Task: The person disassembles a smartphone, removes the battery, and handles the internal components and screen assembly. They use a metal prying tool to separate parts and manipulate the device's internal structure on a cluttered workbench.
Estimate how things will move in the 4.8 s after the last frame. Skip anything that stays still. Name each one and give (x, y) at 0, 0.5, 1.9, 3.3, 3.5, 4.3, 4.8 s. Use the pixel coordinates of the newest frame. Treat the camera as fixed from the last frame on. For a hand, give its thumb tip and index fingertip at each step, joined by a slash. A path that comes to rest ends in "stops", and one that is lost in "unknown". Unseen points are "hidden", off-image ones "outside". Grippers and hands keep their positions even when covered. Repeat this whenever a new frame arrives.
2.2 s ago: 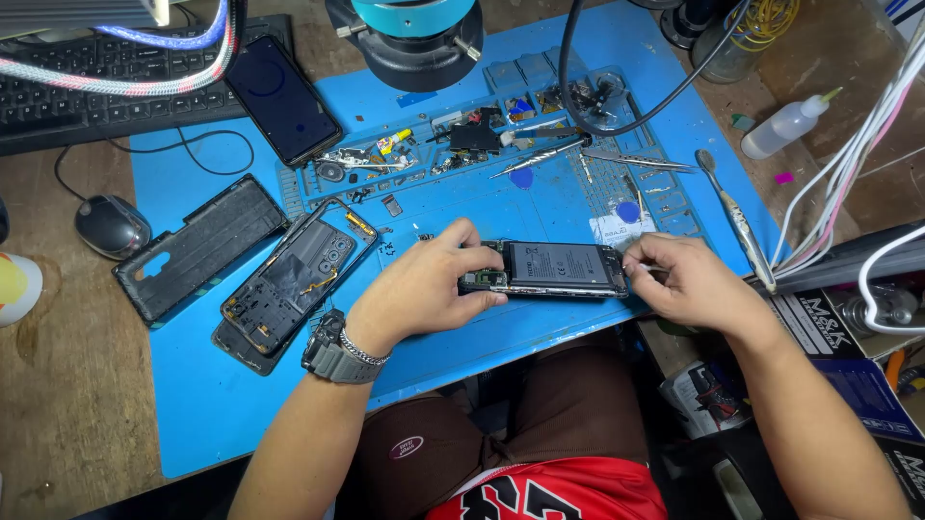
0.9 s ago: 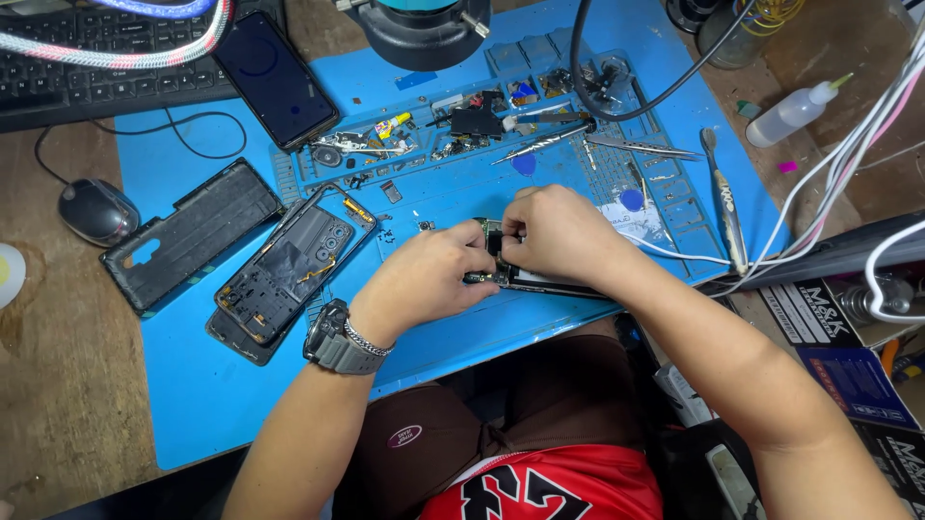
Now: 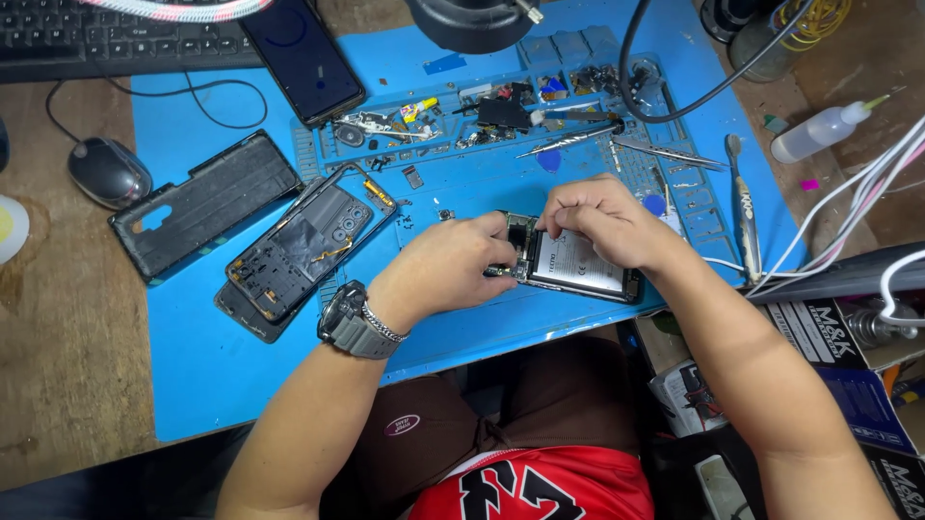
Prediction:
left hand: (507, 282)/(511, 271) (504, 283)/(512, 268) (519, 279)/(517, 267) (499, 276)/(496, 272) (503, 295)/(493, 286) (502, 303)/(487, 302) (505, 304)/(505, 292)
right hand: (561, 214)/(549, 238) (538, 233)/(548, 257) (591, 288)/(579, 264) (596, 288)/(590, 240) (600, 308)/(594, 255) (594, 311)/(590, 257) (592, 320)/(591, 254)

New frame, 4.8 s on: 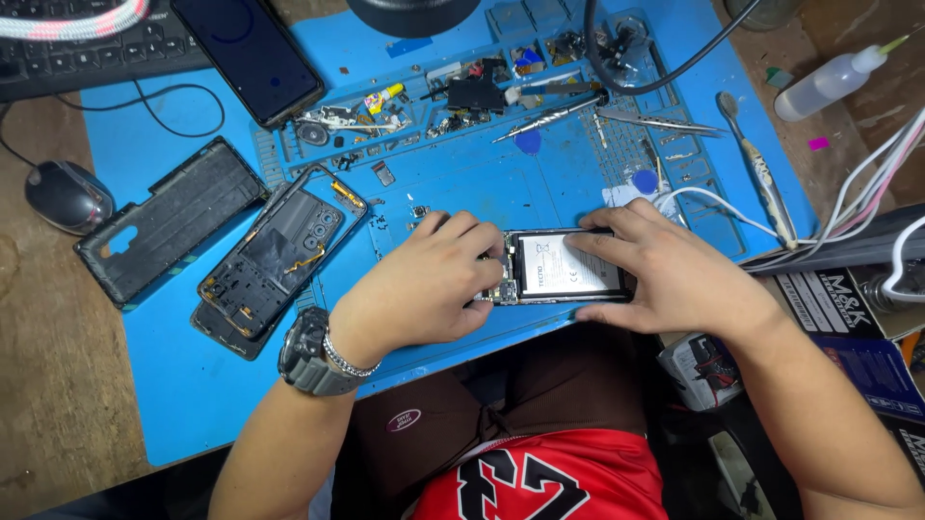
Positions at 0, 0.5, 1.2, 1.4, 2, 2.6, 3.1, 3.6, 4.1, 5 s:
opened smartphone with exposed battery: (549, 267) (538, 271) (516, 270) (514, 268) (518, 269) (537, 270) (559, 263) (561, 242) (555, 259) (551, 255)
left hand: (483, 304)/(483, 290) (484, 310)/(496, 259) (481, 308)/(489, 263) (481, 306)/(487, 262) (481, 306)/(490, 262) (483, 306)/(492, 269) (494, 300)/(491, 269) (478, 231)/(483, 234) (483, 307)/(487, 246) (472, 276)/(475, 265)
right hand: (576, 314)/(572, 243) (562, 276)/(545, 251) (558, 268)/(515, 255) (554, 266)/(516, 252) (555, 270)/(514, 266) (576, 303)/(541, 267) (604, 292)/(587, 233) (645, 221)/(634, 183) (594, 299)/(588, 235) (603, 302)/(579, 238)

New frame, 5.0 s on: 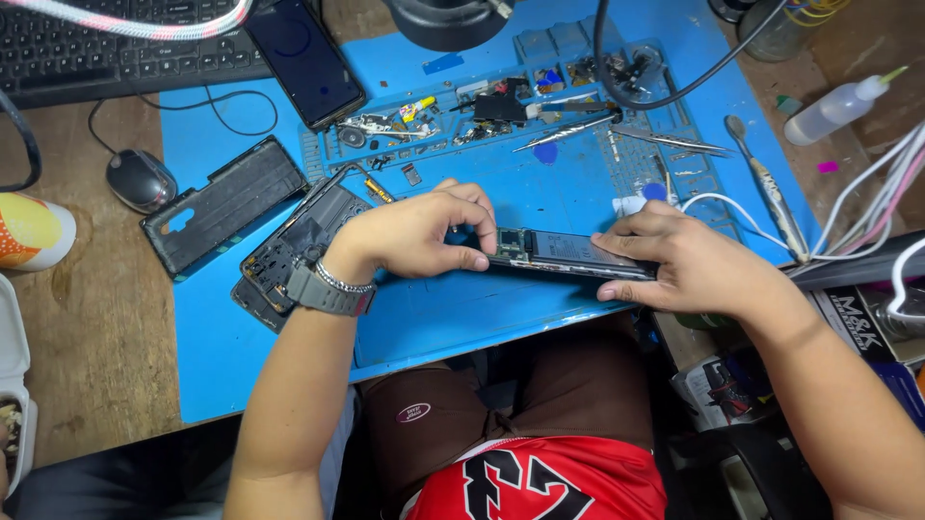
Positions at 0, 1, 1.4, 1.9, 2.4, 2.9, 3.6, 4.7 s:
opened smartphone with exposed battery: (561, 254) (570, 216) (574, 221) (575, 241) (579, 245) (579, 242) (569, 248) (575, 264)
left hand: (487, 269)/(491, 259) (488, 203)/(477, 207) (482, 205)/(485, 215) (478, 196)/(478, 194) (477, 199)/(468, 187) (481, 199)/(469, 199) (486, 215)/(474, 204) (500, 252)/(486, 252)
right hand: (608, 302)/(588, 242) (675, 213)/(662, 208) (666, 226)/(650, 217) (671, 265)/(648, 260) (666, 283)/(660, 268) (667, 283)/(661, 268) (644, 279)/(629, 259) (659, 295)/(637, 269)

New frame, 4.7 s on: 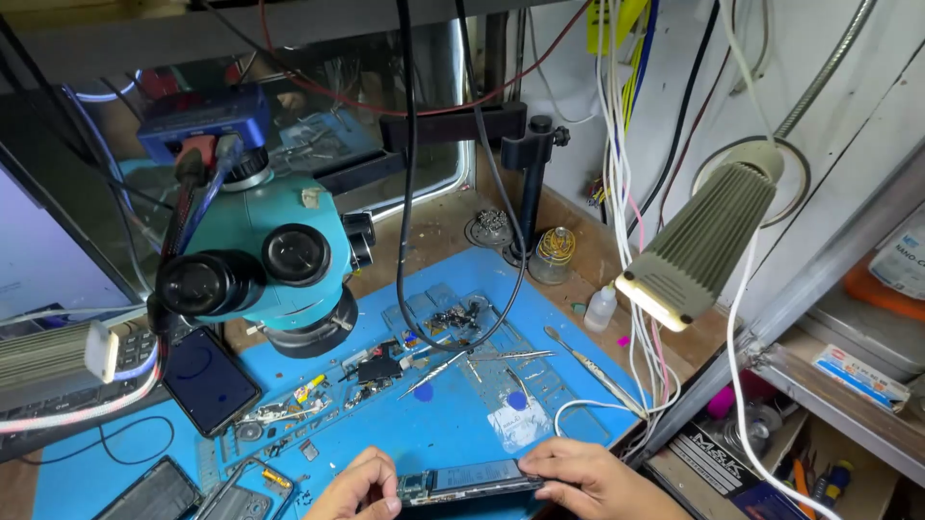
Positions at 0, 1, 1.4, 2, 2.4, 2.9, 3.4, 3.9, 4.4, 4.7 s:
opened smartphone with exposed battery: (470, 481) (465, 489) (462, 480) (461, 477) (465, 470) (457, 469) stops
left hand: (406, 492)/(394, 498) (395, 489)/(390, 493) (395, 473)/(389, 480) (397, 465)/(389, 480) (401, 462)/(384, 480) (394, 452)/(389, 468) stops
right hand: (539, 487)/(517, 468) (541, 474)/(516, 467) (534, 469)/(512, 463) (534, 460)/(533, 486) (533, 453)/(534, 477) (532, 438)/(516, 449) stops

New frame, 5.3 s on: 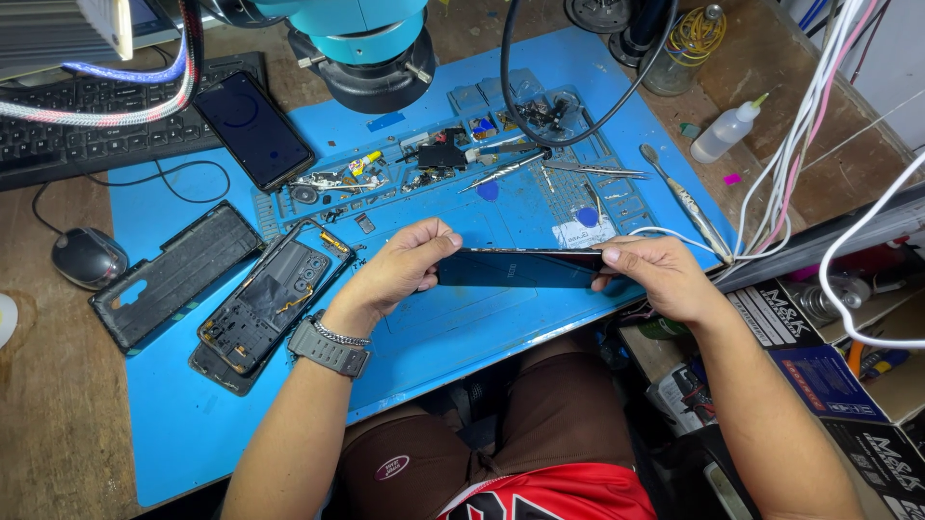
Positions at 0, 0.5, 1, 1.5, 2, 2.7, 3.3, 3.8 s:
right hand: (608, 254)/(589, 268) (610, 264)/(587, 272) (608, 272)/(598, 299) (612, 276)/(581, 279) stops

